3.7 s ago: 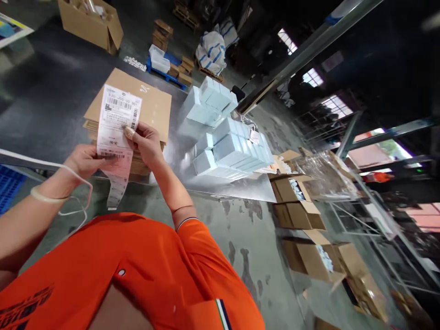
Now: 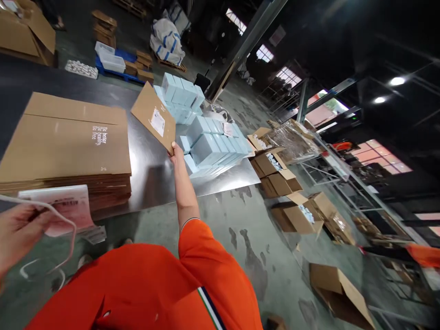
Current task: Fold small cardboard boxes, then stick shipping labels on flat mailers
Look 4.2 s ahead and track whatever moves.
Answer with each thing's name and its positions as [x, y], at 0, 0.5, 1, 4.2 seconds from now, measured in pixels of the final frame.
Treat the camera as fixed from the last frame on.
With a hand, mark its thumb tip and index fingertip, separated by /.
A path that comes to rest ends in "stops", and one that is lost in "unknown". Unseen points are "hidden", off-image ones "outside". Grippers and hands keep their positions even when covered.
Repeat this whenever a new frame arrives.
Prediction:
strip of shipping labels: hidden [91, 225] [82, 239] hidden
flat brown cardboard mailer: [155, 117] [150, 150] stops
white shipping label: [158, 121] [144, 149] [144, 149] hidden
right hand: [169, 138]/[168, 141] [148, 151]/[147, 149] [66, 235]/[77, 225] [165, 190]/[171, 194]

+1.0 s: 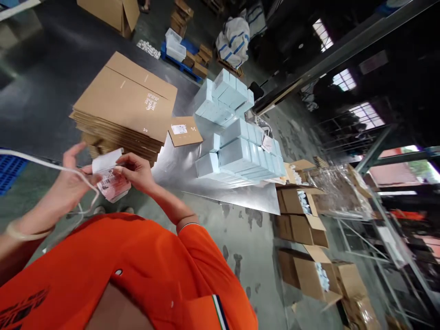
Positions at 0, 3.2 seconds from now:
right hand: [103, 166]/[111, 163] [189, 167]/[193, 174]

